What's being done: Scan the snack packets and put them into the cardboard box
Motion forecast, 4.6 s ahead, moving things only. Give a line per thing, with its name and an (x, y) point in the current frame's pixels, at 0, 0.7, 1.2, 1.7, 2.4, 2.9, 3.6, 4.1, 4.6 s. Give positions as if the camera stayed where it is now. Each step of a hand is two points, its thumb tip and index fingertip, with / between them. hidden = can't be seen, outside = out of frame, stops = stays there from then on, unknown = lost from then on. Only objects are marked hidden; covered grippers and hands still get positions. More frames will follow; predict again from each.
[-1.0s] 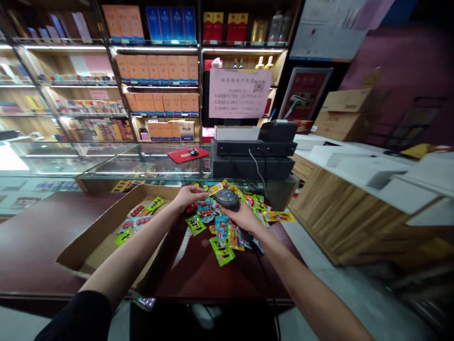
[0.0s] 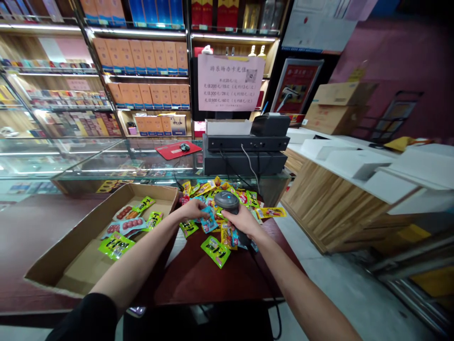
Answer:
gray handheld barcode scanner: (228, 206) (224, 207) (224, 206) (208, 199) (221, 191) (235, 186) (229, 186) (217, 190) (217, 189)
light blue snack packet: (208, 220) (203, 194) (203, 193) (167, 188) (153, 220) stops
long yellow snack packet: hidden hidden hidden hidden hidden (212, 187) (201, 181) (198, 195) (199, 198)
left hand: (210, 216)/(208, 213) (202, 195)/(199, 193) (201, 193)/(199, 191) (163, 187)/(162, 186) (202, 187)/(200, 185) (207, 190)/(213, 184) (204, 178)/(202, 176) (201, 184)/(199, 184) (203, 188)/(202, 189)
right hand: (222, 211)/(223, 211) (218, 213)/(220, 216) (218, 211)/(221, 213) (202, 206)/(206, 208) (217, 199)/(216, 196) (232, 194)/(230, 193) (224, 194)/(224, 193) (210, 198)/(211, 201) (209, 197)/(213, 201)

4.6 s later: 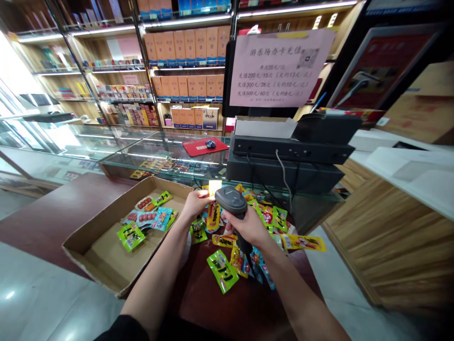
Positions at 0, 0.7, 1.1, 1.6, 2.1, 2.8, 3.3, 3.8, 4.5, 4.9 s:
gray handheld barcode scanner: (233, 205) (228, 208) (231, 207) (261, 196) (261, 199) (244, 204) (240, 203) (238, 204) stops
long yellow snack packet: (214, 205) (155, 191) (145, 232) stops
small blue snack packet: hidden hidden hidden (214, 209) (213, 207) (221, 191) (221, 193) (221, 192) (163, 191) (160, 200)
left hand: (218, 198)/(218, 198) (154, 179)/(153, 173) (156, 185)/(154, 178) (213, 209)/(215, 200) (210, 209)/(211, 206) (227, 199)/(219, 195) (227, 199)/(220, 195) (226, 198)/(221, 195) (165, 192)/(160, 189) (159, 197)/(155, 193)
right hand: (221, 213)/(225, 217) (216, 216)/(220, 221) (219, 215)/(222, 219) (248, 201)/(250, 207) (250, 205)/(250, 208) (237, 214)/(236, 213) (232, 212)/(235, 216) (230, 210)/(233, 216) (227, 211)/(229, 215) (226, 211)/(230, 216)

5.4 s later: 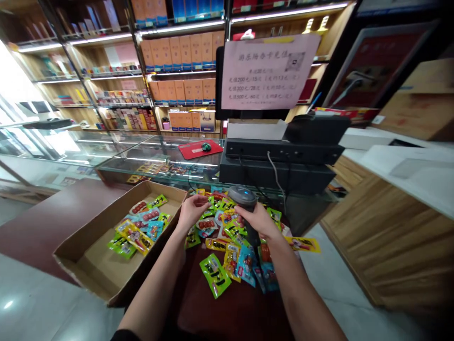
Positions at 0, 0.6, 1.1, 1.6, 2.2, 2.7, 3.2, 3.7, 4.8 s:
gray handheld barcode scanner: (244, 201) (251, 200) (245, 201) (226, 209) (221, 212) (221, 212) (219, 213) (218, 214) (257, 198)
small yellow snack packet: hidden (229, 207) (218, 210) (206, 196) (204, 197) (207, 199) (181, 197) hidden (153, 217)
left hand: (211, 204)/(208, 200) (233, 218)/(230, 209) (221, 213)/(217, 211) (210, 202)/(205, 199) (210, 204)/(205, 201) (211, 206)/(208, 201) (182, 199)/(179, 195) (115, 207)/(116, 202) (226, 204)/(223, 199)
right hand: (234, 207)/(236, 211) (241, 207)/(243, 210) (236, 209)/(239, 211) (219, 219)/(222, 222) (213, 222)/(215, 222) (212, 221)/(215, 223) (211, 221)/(215, 228) (208, 224)/(214, 226) (246, 205)/(250, 208)

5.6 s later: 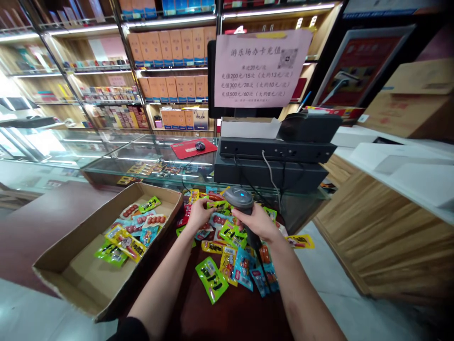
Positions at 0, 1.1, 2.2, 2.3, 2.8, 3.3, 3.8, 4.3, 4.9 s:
gray handheld barcode scanner: (240, 203) (203, 224) (208, 219) (208, 220) (214, 216) (234, 205) (246, 201) (247, 200) (229, 208)
green snack packet: (216, 206) (183, 204) (189, 199) (186, 200) (132, 206) (141, 215) stops
green snack packet: hidden hidden hidden hidden hidden hidden (224, 211) (221, 215) (199, 202)
left hand: (216, 209)/(214, 205) (181, 206)/(177, 205) (185, 203)/(184, 200) (181, 203)/(180, 199) (107, 207)/(111, 202) (188, 208)/(188, 206) (219, 210)/(221, 204) (214, 216)/(217, 213) (197, 205)/(196, 193)
right hand: (231, 211)/(235, 215) (194, 238)/(200, 239) (198, 230)/(202, 230) (198, 230)/(203, 230) (203, 225)/(210, 229) (223, 213)/(226, 214) (235, 208)/(239, 211) (235, 208)/(239, 211) (221, 218)/(222, 217)

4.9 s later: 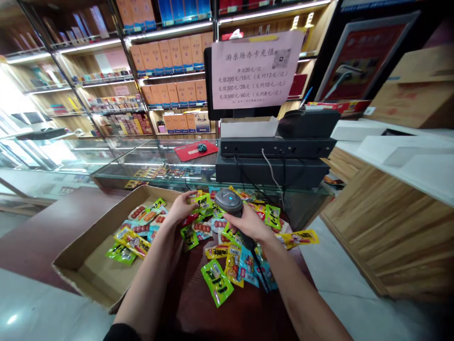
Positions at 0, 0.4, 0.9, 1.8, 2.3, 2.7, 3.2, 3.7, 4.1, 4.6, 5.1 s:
gray handheld barcode scanner: (231, 206) (211, 218) (209, 220) (210, 220) (211, 220) (223, 211) (235, 204) (232, 206) (231, 206) (224, 211) (205, 226)
green snack packet: (203, 202) (193, 201) (192, 203) (173, 199) (160, 220) stops
green snack packet: hidden hidden hidden hidden hidden hidden (206, 208) (209, 209) (209, 213) (201, 203) (177, 208)
left hand: (201, 204)/(199, 193) (189, 201)/(186, 199) (187, 203)/(186, 202) (166, 199)/(164, 199) (139, 203)/(138, 201) (179, 200)/(177, 198) (203, 206)/(205, 201) (206, 208)/(208, 203) (208, 210)/(213, 205) (201, 199)/(200, 195) (177, 210)/(175, 206)
right hand: (223, 215)/(224, 214) (202, 229)/(206, 230) (201, 231)/(207, 235) (201, 230)/(207, 233) (202, 230)/(206, 232) (215, 220)/(221, 223) (226, 212)/(229, 213) (226, 215)/(227, 215) (225, 215)/(226, 216) (216, 222)/(220, 222) (197, 238)/(202, 239)

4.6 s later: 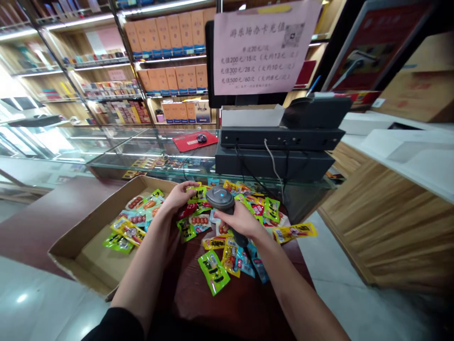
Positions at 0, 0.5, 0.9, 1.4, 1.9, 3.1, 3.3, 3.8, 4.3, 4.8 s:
gray handheld barcode scanner: (222, 203) (202, 217) (197, 223) (197, 222) (198, 222) (240, 227) (239, 225) (224, 200) (219, 196) (218, 196)
green snack packet: (199, 194) (174, 199) (167, 204) (170, 204) (128, 190) hidden hidden hidden hidden hidden
yellow snack packet: hidden hidden hidden hidden hidden (194, 217) (200, 210) (201, 176) (194, 175) (195, 176)
left hand: (199, 191)/(199, 186) (174, 201)/(172, 196) (168, 207)/(166, 201) (170, 207)/(168, 202) (130, 192)/(128, 187) (195, 223)/(200, 217) (196, 204)/(199, 202) (199, 179)/(199, 170) (190, 178)/(190, 170) (191, 179)/(191, 171)
right hand: (214, 213)/(218, 214) (194, 229)/(200, 230) (189, 237)/(193, 236) (189, 236)/(194, 235) (190, 233)/(197, 231) (228, 234)/(234, 238) (226, 231)/(233, 238) (212, 210)/(218, 213) (210, 204)/(211, 202) (209, 205)/(210, 200)

